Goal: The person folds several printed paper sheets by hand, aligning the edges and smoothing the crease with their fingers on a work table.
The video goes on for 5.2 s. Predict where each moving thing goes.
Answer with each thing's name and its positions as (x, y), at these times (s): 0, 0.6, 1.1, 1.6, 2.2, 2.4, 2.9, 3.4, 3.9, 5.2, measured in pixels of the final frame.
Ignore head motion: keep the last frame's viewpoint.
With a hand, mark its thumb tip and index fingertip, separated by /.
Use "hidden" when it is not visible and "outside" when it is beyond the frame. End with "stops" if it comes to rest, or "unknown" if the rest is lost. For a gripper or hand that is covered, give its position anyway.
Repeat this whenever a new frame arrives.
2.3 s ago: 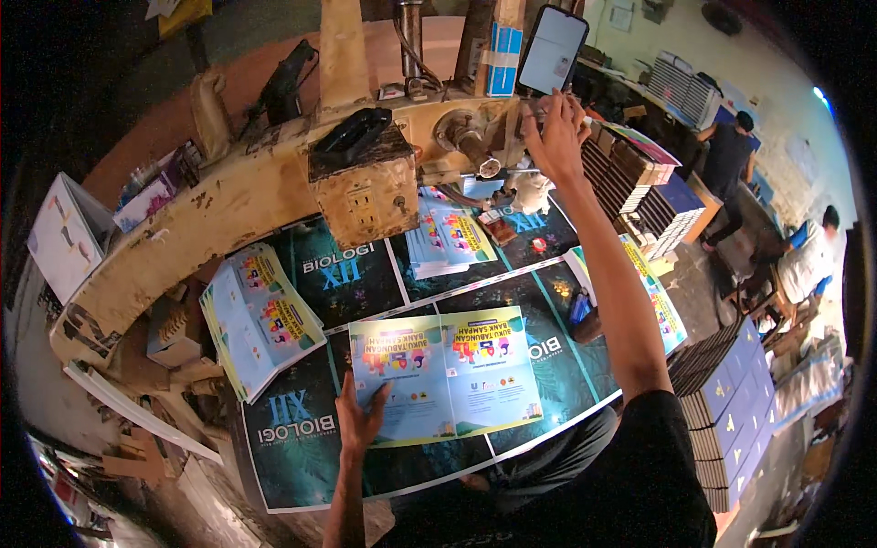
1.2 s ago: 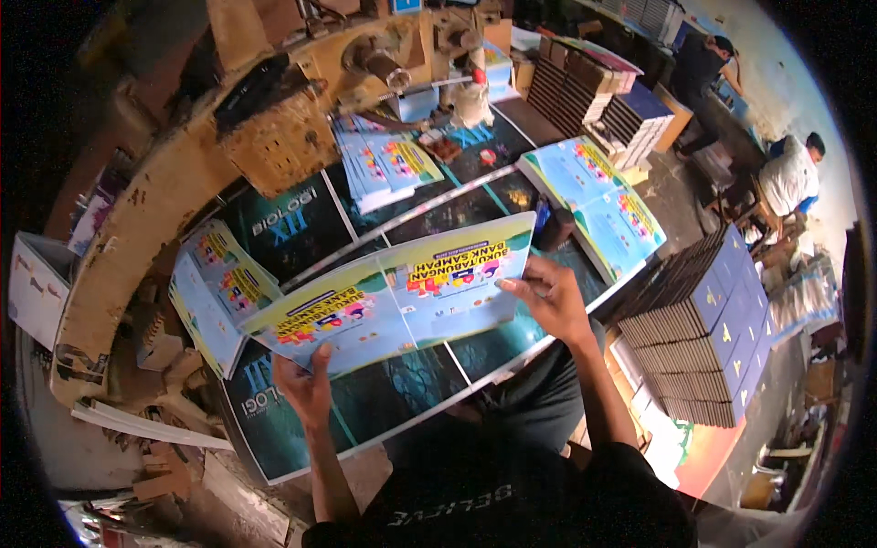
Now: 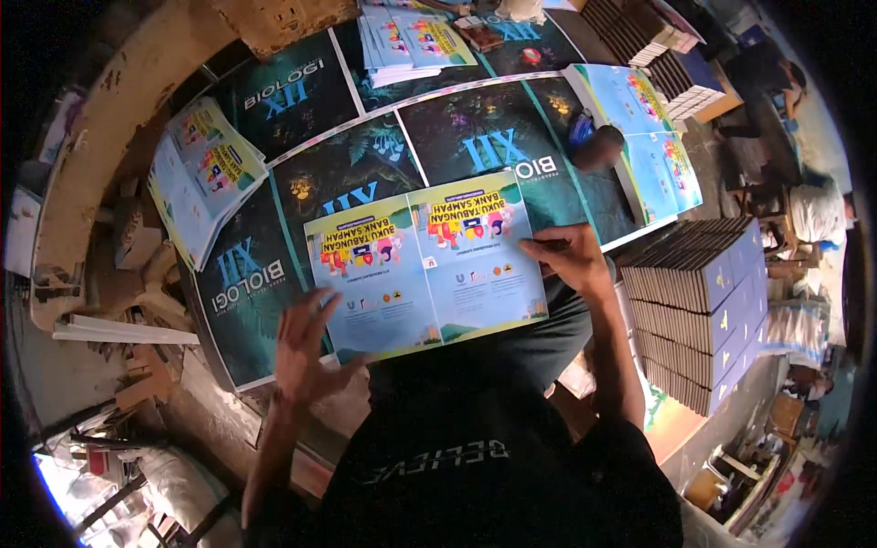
stack of printed cover sheets: (425, 270) (426, 272) (431, 269) (428, 271) (416, 234) (413, 230) (417, 226) (416, 225) (405, 224) (415, 220)
dark brown wooden block: (598, 149) (598, 149) (598, 149) (598, 149) (598, 149) (598, 149) (598, 149) (599, 150) (570, 184) (544, 232)
left hand: (359, 347)/(334, 294) (342, 364)/(345, 305) (351, 350)/(333, 297) (340, 312)/(317, 291) (345, 273)/(299, 240) (338, 268)/(293, 203) (430, 203)/(413, 151) (423, 187)/(392, 145) (397, 178)/(375, 142) (470, 179)/(455, 136)
right hand: (526, 246)/(529, 249) (546, 295)/(519, 261) (541, 295)/(522, 255) (537, 282)/(525, 249) (493, 232)/(508, 192) (491, 228)/(506, 187) (485, 235)/(506, 187) (575, 106)/(587, 113) (606, 92)/(583, 174) (524, 169)/(525, 231)

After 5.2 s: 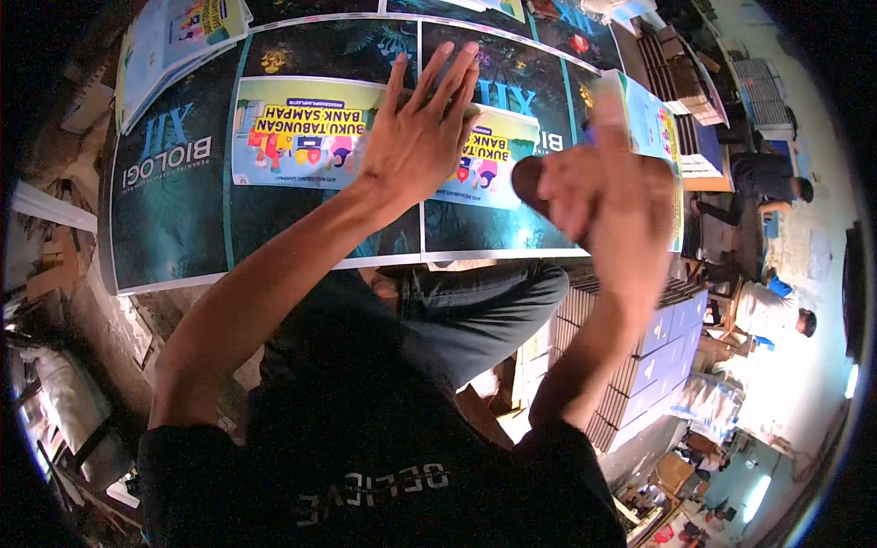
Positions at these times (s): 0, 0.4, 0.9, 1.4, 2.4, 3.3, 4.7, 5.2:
stack of printed cover sheets: (391, 140) (398, 137) (388, 143) (390, 138) (377, 128) (351, 131) (383, 129) (395, 130)
dark brown wooden block: (562, 199) (534, 199) (549, 208) (561, 200) (360, 160) (323, 152) (597, 176) (600, 177)
left hand: (473, 120)/(481, 68) (509, 136)/(513, 81) (506, 150)/(523, 95) (515, 145)/(524, 86) (528, 139)/(497, 61) (369, 85)/(359, 27) (392, 101)/(376, 47) (401, 112)/(376, 72)
right hand: (579, 114)/(538, 188) (564, 112)/(537, 204) (540, 145)/(526, 218) (589, 155)/(557, 196) (382, 99)/(431, 40) (324, 89)/(343, 62) (609, 102)/(554, 204) (628, 116)/(595, 159)

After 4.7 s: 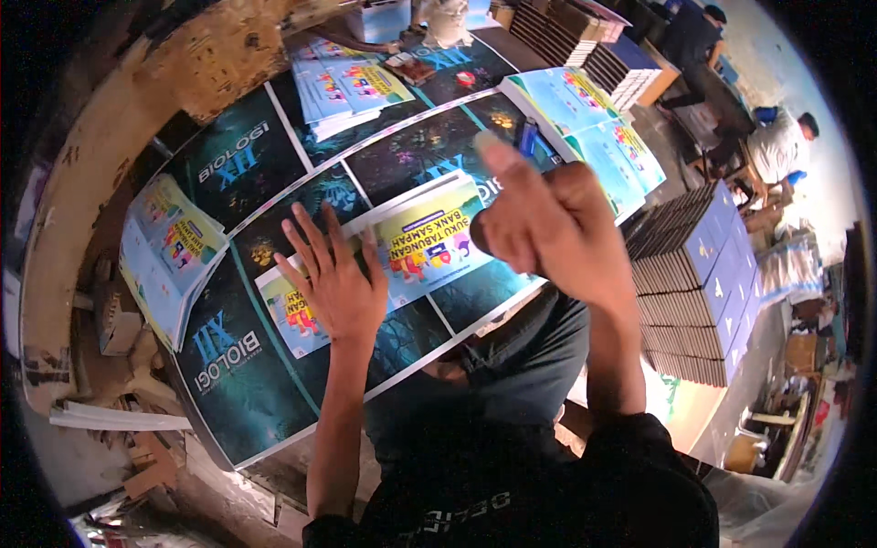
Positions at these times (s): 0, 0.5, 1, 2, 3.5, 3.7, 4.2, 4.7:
stack of printed cover sheets: (373, 263) (381, 260) (372, 268) (380, 304) (370, 285) (367, 286) (390, 321) (377, 293)
dark brown wooden block: (521, 219) (549, 189) stops
left hand: (365, 239)/(326, 206) (376, 245)/(339, 226) (283, 335)/(243, 299) (257, 345)/(270, 327) (293, 348)/(278, 314) (305, 338)/(290, 314) (307, 345)/(301, 339) (286, 323)/(281, 303)
right hand: (487, 163)/(507, 260) (533, 124)/(537, 176) (515, 229)/(533, 188) (450, 234)/(461, 223) (474, 251)/(451, 228) (458, 251)/(450, 233) (459, 258)/(462, 241) (657, 183)/(682, 176)

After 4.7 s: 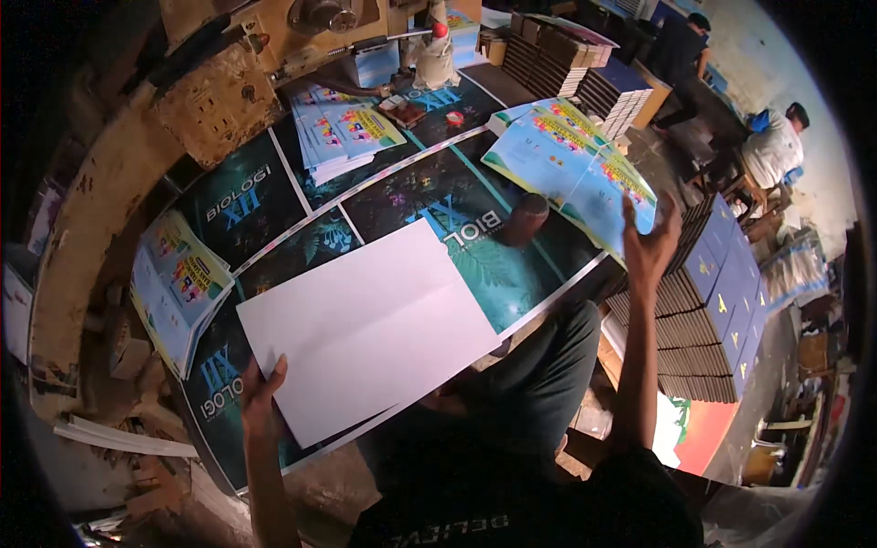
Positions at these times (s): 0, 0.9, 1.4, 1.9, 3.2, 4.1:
stack of printed cover sheets: (370, 333) (324, 275) (225, 363) (213, 376) (193, 443) (370, 346)
single folded printed cover sheet: (575, 171) (743, 118) (495, 215) (351, 272) (377, 354) hidden
left hand: (285, 360)/(281, 342) (216, 370)/(204, 341) (183, 440)/(173, 415) (181, 436)/(169, 415) (181, 449)/(159, 434) (284, 326)/(264, 313)
right hand: (636, 204)/(660, 194) (777, 192)/(783, 171) (652, 168)/(597, 126) (439, 274)/(450, 225) (466, 354)/(457, 346) (500, 374)/(505, 348)

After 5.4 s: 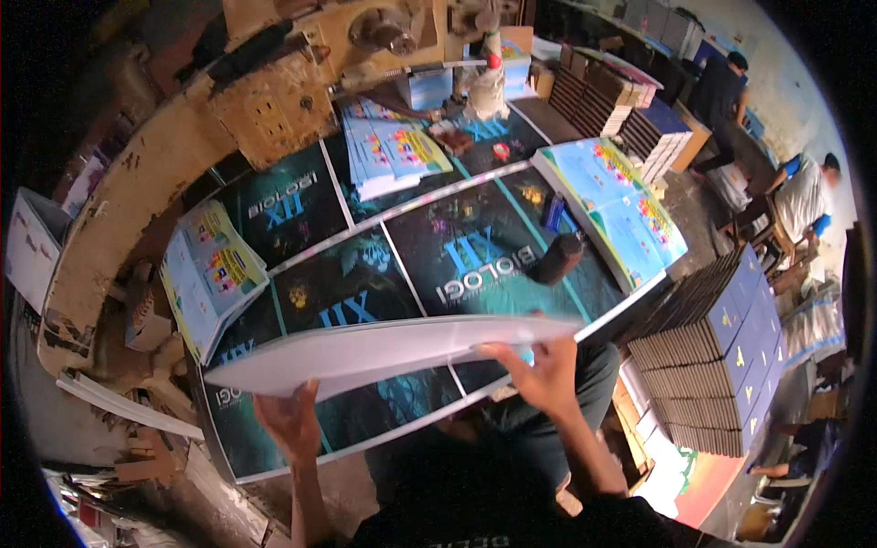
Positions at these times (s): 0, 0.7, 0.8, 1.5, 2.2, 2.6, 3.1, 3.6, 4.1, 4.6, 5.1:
stack of printed cover sheets: (391, 349) (419, 297) (415, 298) (393, 322) (402, 351) (416, 362) (372, 361) (417, 371) (419, 368) (418, 372) (424, 373)
left hand: (309, 381)/(277, 365) (337, 383)/(316, 383) (328, 382)/(309, 381) (289, 376)/(276, 364) (304, 374)/(288, 364) (325, 371)/(314, 364) (302, 371)/(285, 362) (324, 386)/(303, 367) (328, 409)/(294, 381) (358, 479)/(335, 419) (351, 472)/(334, 419)
right hand: (494, 352)/(502, 334) (494, 360)/(518, 338) (507, 346)/(525, 333) (486, 334)/(495, 305) (485, 339)/(499, 313) (478, 346)/(503, 316) (390, 293)/(402, 257) (535, 377)/(506, 341) (525, 393)/(496, 362) (532, 382)/(504, 363) (523, 428)/(499, 359)

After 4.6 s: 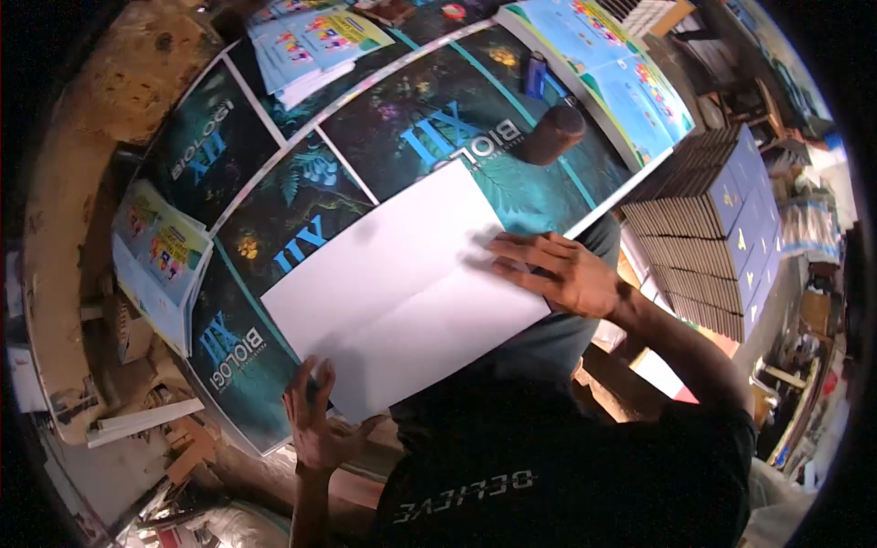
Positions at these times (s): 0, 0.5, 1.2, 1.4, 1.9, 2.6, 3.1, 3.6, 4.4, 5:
stack of printed cover sheets: (401, 292) (408, 291) (403, 304) (398, 301) (371, 268) (371, 262) (367, 257) (360, 265) (371, 251) (376, 245)
dark brown wooden block: (551, 136) (551, 136) (551, 136) (551, 136) (551, 136) (551, 136) (535, 144) (477, 260) (440, 268) (480, 251)
left hand: (372, 418)/(329, 367) (363, 413)/(328, 368) (327, 386)/(304, 367) (316, 376)/(298, 358) (316, 331)/(271, 319) (362, 225)/(331, 191) (356, 221)/(324, 192) (338, 226)/(313, 199) (408, 199)/(374, 157) (440, 191)/(404, 145)
right hand: (534, 281)/(498, 265) (531, 336)/(491, 261) (520, 285)/(498, 252) (512, 285)/(493, 244) (460, 229)/(467, 166) (456, 221)/(464, 154) (510, 94)/(529, 83) (499, 128)/(510, 216) (397, 199)/(439, 253) (448, 163)/(493, 233)

